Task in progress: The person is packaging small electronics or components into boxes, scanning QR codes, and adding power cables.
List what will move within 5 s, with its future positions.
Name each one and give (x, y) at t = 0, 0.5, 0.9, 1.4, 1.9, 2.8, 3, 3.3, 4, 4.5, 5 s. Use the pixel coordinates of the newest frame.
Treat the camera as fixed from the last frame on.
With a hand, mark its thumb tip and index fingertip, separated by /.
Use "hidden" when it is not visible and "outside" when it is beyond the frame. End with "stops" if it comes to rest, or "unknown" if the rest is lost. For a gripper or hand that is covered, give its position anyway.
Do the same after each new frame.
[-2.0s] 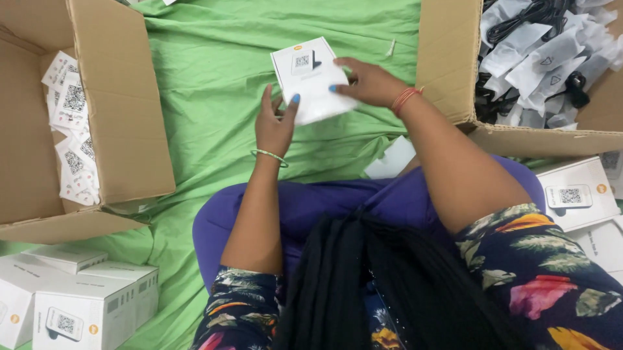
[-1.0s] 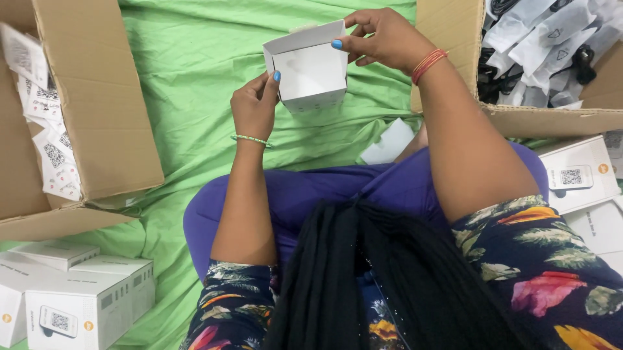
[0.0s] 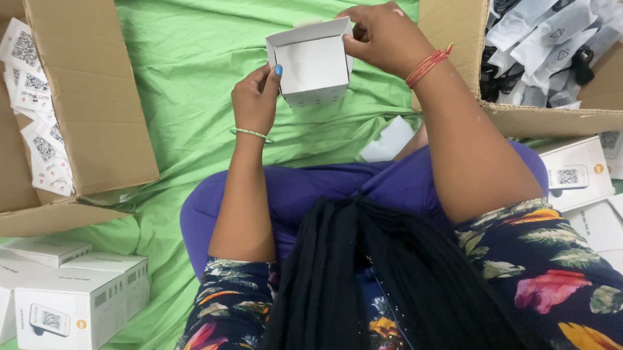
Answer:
white product box: (311, 63) (309, 63) (307, 47) (292, 53) outside outside outside stops
white product box: (70, 307) (70, 307) (70, 307) (70, 307) (70, 307) (70, 307) (70, 307) (70, 307) (84, 255) outside outside
left hand: (278, 68)/(277, 65) (289, 69)/(273, 57) (252, 56)/(263, 59) (281, 76)/(264, 69) outside outside outside outside (98, 258)/(62, 283) (19, 237)/outside outside
right hand: (343, 42)/(339, 21) (334, 75)/(321, 34) (356, 20)/(353, 3) (317, 71)/(330, 46) outside outside outside outside (110, 249)/(103, 212) (82, 181)/(75, 134) outside

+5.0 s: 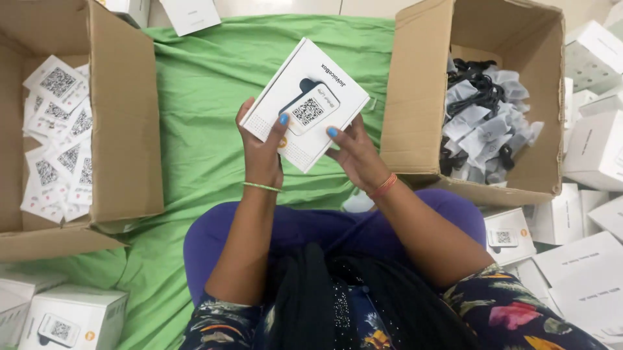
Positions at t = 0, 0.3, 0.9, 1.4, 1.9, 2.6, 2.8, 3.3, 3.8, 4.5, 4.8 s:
white product box: (305, 105) (291, 110) (298, 122) (301, 124) (299, 119) (309, 122) (312, 121) (312, 126) (314, 120) stops
left hand: (280, 121)/(249, 100) (250, 106)/(232, 88) (296, 171)/(300, 127) (297, 147)/(296, 124) (275, 118)/(275, 118) (284, 118)/(280, 101) (288, 122)/(286, 103) (290, 125)/(285, 101) (297, 132)/(280, 99) (302, 128)/(279, 98) (304, 128)/(283, 100)
right hand: (334, 128)/(339, 101) (339, 104)/(327, 98) (319, 138)/(320, 145) (321, 140)/(311, 134) (319, 173)/(300, 152) (307, 153)/(291, 130) (308, 147)/(294, 130) (316, 141)/(299, 111) (315, 142)/(313, 135) (293, 134)/(299, 117) (297, 132)/(300, 122)

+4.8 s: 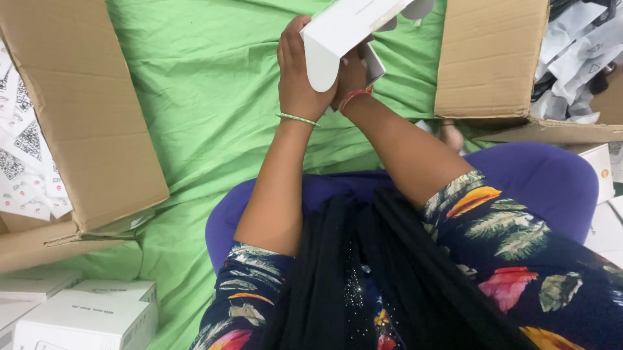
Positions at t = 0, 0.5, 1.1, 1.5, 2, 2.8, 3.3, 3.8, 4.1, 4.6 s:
white product box: (348, 41) (351, 48) (343, 71) (343, 71) (343, 71) (357, 73) (350, 74) (344, 78) (339, 85) (336, 72)
black cable in translucent sleeve: hidden (391, 96) (440, 0) outside hidden hidden hidden hidden hidden hidden
left hand: (340, 57)/(312, 19) (342, 67)/(309, 13) (300, 124)/(320, 65) outside (404, 56)/(395, 19) (309, 79)/(312, 85) (313, 78)/(293, 73) (325, 90)/(301, 74) (333, 119)/(296, 75) (314, 92)/(288, 70)
right hand: (324, 65)/(326, 51) (388, 110)/(386, 79) outside outside outside (409, 36)/(394, 38) (381, 76)/(379, 26) (390, 85)/(375, 51) (415, 108)/(387, 47) (384, 95)/(375, 41)

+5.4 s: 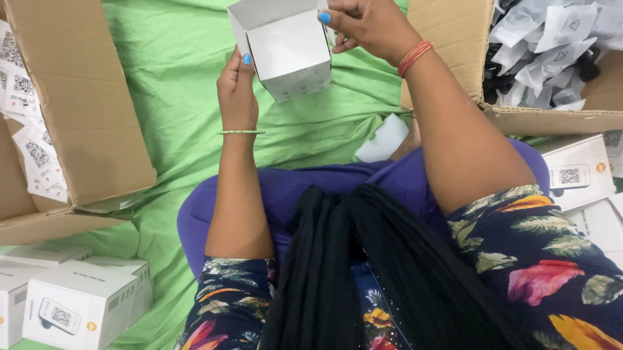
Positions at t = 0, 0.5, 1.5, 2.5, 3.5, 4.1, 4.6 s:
white product box: (284, 49) (290, 52) (296, 41) outside hidden hidden hidden
white product box: (80, 306) (80, 306) (80, 306) (80, 306) (80, 306) (81, 288) (118, 89)
left hand: (247, 58)/(249, 39) (250, 67)/(253, 45) (283, 76)/(277, 73) outside (85, 135)/(23, 113) (69, 299)/(74, 294) (85, 113)/(9, 76)
right hand: (321, 18)/(324, 25) (325, 37)/(326, 24) (324, 56)/(334, 37) outside (79, 122)/(76, 103) (110, 284)/(106, 247) (175, 91)/(179, 60)

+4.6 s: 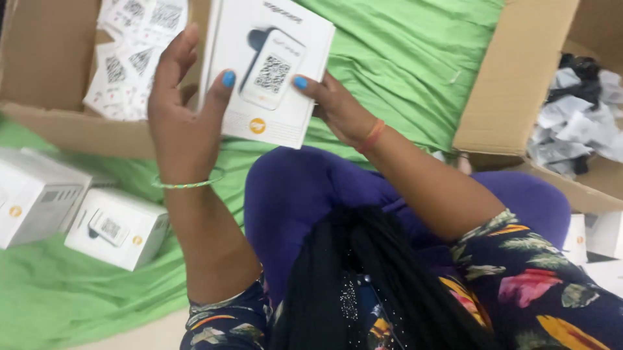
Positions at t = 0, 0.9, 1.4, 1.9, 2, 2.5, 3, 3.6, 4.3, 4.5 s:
white product box: (267, 70) (363, 51) (383, 48) (375, 46) (369, 51) (379, 72) (383, 73) (398, 82) (388, 67) (385, 72)
left hand: (229, 80)/(182, 30) (324, 60)/(318, 57) (376, 83)/(349, 75) (339, 63)/(332, 52) (338, 63)/(325, 48) (350, 103)/(354, 62) (380, 123)/(383, 68) (382, 106)/(378, 69) (372, 56)/(363, 72) (375, 52)/(366, 70)
right hand: (296, 85)/(289, 60) (407, 54)/(387, 55) (408, 58)/(414, 51) (419, 51)/(409, 54) (405, 58)/(396, 63) (395, 68)/(390, 87) (397, 78)/(394, 97) (425, 57)/(404, 67) (389, 109)/(390, 99) (385, 130)/(380, 118)

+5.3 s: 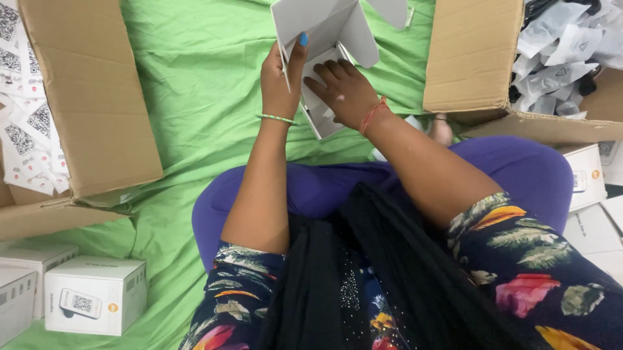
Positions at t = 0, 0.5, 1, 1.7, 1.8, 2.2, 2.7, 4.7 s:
white product box: (326, 63) (331, 62) (343, 68) (345, 67) (345, 69) (344, 70) (346, 69) (359, 79)
left hand: (303, 40)/(305, 43) (304, 42)/(305, 39) (320, 79)/(311, 35) (325, 79)/(316, 48) (325, 79)/(317, 48) (331, 83)/(321, 46) (328, 82)/(323, 42) (357, 88)/(337, 36)
right hand: (334, 115)/(306, 79) (328, 92)/(301, 73) (344, 73)/(347, 43) (327, 96)/(327, 76) (324, 94)/(325, 74) (320, 92)/(319, 69) (334, 81)/(326, 66) unknown

